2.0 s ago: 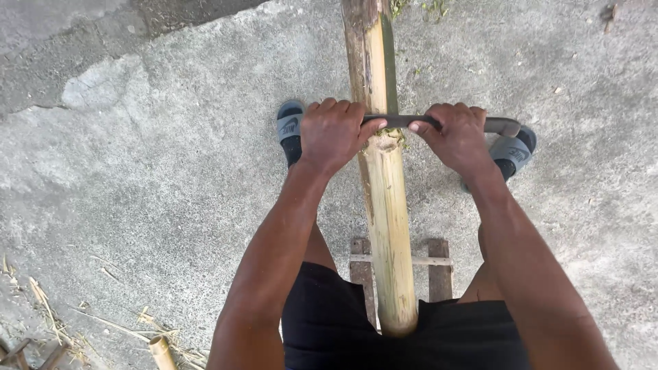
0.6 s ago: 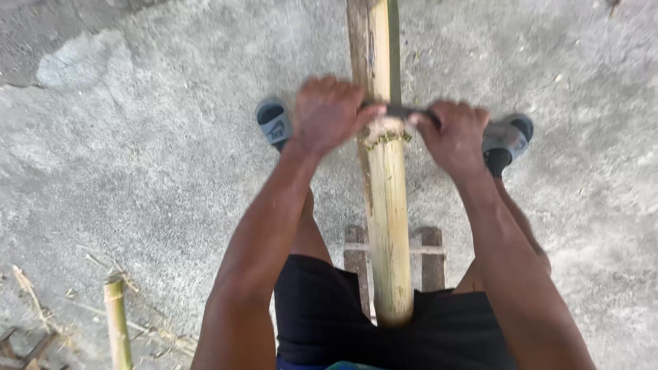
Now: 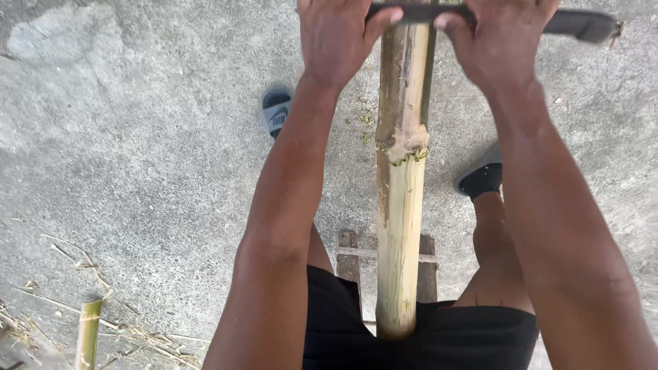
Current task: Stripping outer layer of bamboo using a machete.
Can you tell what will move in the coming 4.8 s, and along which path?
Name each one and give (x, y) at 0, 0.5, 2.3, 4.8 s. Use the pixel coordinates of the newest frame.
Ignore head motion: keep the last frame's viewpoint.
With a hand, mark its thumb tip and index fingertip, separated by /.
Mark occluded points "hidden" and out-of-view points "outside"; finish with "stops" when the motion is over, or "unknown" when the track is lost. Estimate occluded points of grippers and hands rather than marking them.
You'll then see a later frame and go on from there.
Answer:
machete with dark blade: (432, 77) (448, 7) (436, 8) (438, 92)

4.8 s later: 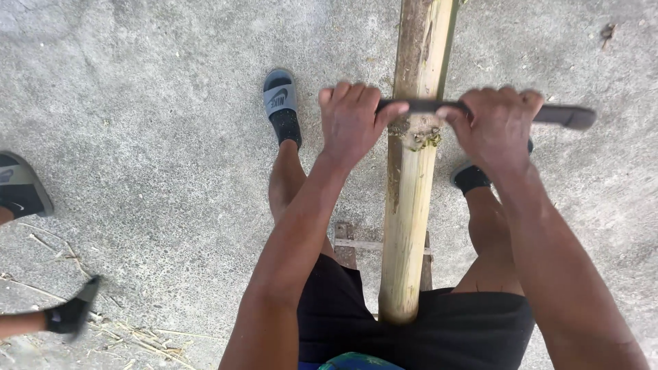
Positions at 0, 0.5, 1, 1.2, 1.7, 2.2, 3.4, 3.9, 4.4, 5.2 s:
machete with dark blade: (450, 108) (452, 89) (454, 68) (443, 112) (448, 69) (455, 19) hidden (436, 100) (433, 92) (420, 59)

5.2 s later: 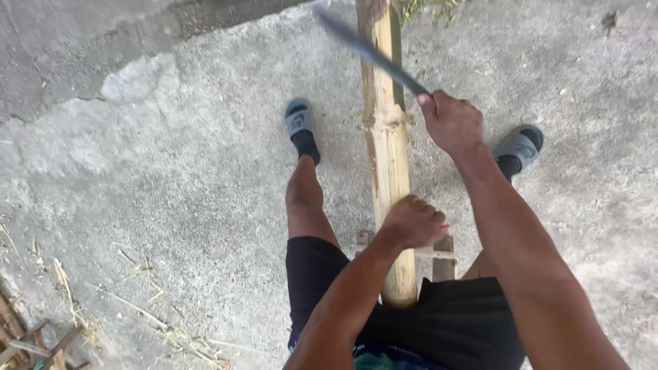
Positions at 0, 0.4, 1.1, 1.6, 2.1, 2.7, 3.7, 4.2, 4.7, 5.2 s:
machete with dark blade: (393, 71) (370, 108) (373, 102) (387, 88) (408, 77) (387, 101) (408, 58) (373, 101) (383, 81) (400, 77)
right hand: (416, 111)/(430, 125) (409, 119)/(425, 134) (413, 117)/(431, 129) (426, 110)/(440, 123) (435, 101)/(450, 117) (422, 113)/(446, 123) (423, 91)/(440, 106) (411, 116)/(434, 128) (426, 110)/(439, 126) (424, 102)/(442, 117)

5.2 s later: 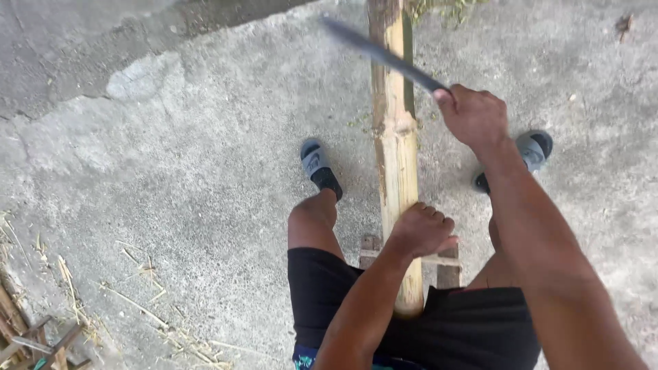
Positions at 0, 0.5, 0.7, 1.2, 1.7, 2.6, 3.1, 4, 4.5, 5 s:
machete with dark blade: (407, 70) (381, 117) (410, 56) (393, 83) (393, 84) (409, 47) (383, 100) (385, 124) (419, 65) (391, 143)
long, partly stripped bamboo pole: (397, 158) (398, 155) (397, 150) (401, 154) (400, 154) (399, 154) (397, 152) (405, 156) (405, 147) (410, 154)
right hand: (431, 95)/(449, 111) (418, 124)/(438, 131) (429, 100)/(446, 115) (429, 106)/(451, 119) (432, 109)/(447, 122) (429, 88)/(452, 105) (420, 114)/(441, 126) (421, 131)/(445, 136) (440, 113)/(454, 130) (418, 160)/(442, 164)

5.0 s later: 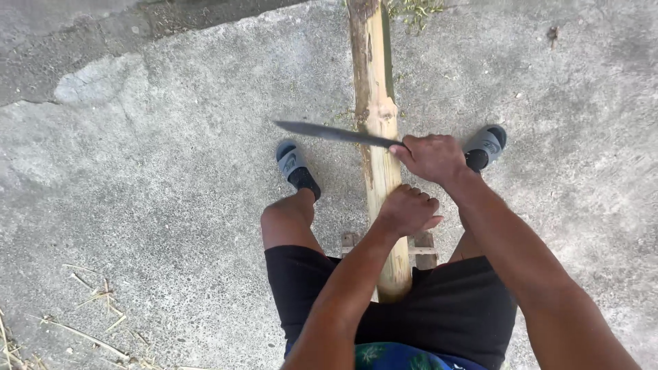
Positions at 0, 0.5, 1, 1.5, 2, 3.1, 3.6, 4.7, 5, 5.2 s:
machete with dark blade: (365, 139) (377, 150) (388, 112) (397, 139) (400, 199) (399, 132) (397, 131) (390, 121) (431, 104) (420, 150)
left hand: (439, 221)/(422, 213) (350, 157)/(331, 143) (356, 120)/(335, 116) (366, 148)/(344, 143) (362, 207)/(350, 202) (339, 129)/(332, 131) (334, 117)/(327, 123) (416, 205)/(404, 207) stops
right hand: (391, 152)/(413, 156) (409, 153)/(420, 151) (380, 120)/(403, 120) (390, 146)/(414, 146) (419, 212)/(429, 200) (434, 129)/(464, 136) (439, 121)/(461, 134) (433, 139)/(444, 140) (423, 154)/(431, 164) (408, 198)/(408, 203)

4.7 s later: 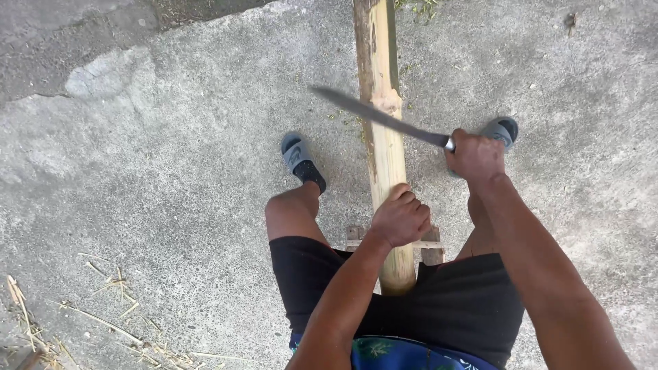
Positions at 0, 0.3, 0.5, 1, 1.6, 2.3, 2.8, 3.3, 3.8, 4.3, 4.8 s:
machete with dark blade: (403, 127) (446, 111) (432, 156) (432, 151) (425, 144) (417, 133) (398, 166) (395, 161) (399, 129) stops
left hand: (427, 216)/(415, 218) (427, 218)/(415, 220) (428, 219)/(415, 220) (426, 218)/(421, 206) (377, 191)/(395, 191) (391, 183)/(371, 185) (414, 204)/(377, 186) (417, 205)/(380, 189) (401, 191)/(375, 186) (388, 188)/(375, 185) (387, 190)/(372, 184)
right hand: (447, 148)/(458, 148) (435, 162)/(443, 172) (418, 205)/(418, 210) (418, 208)/(412, 207) (405, 202)/(412, 202) (402, 184)/(407, 193) (427, 204)/(442, 191) (433, 189)/(445, 181) (429, 171)/(438, 169) (421, 169)/(430, 167) (422, 168)/(429, 168)

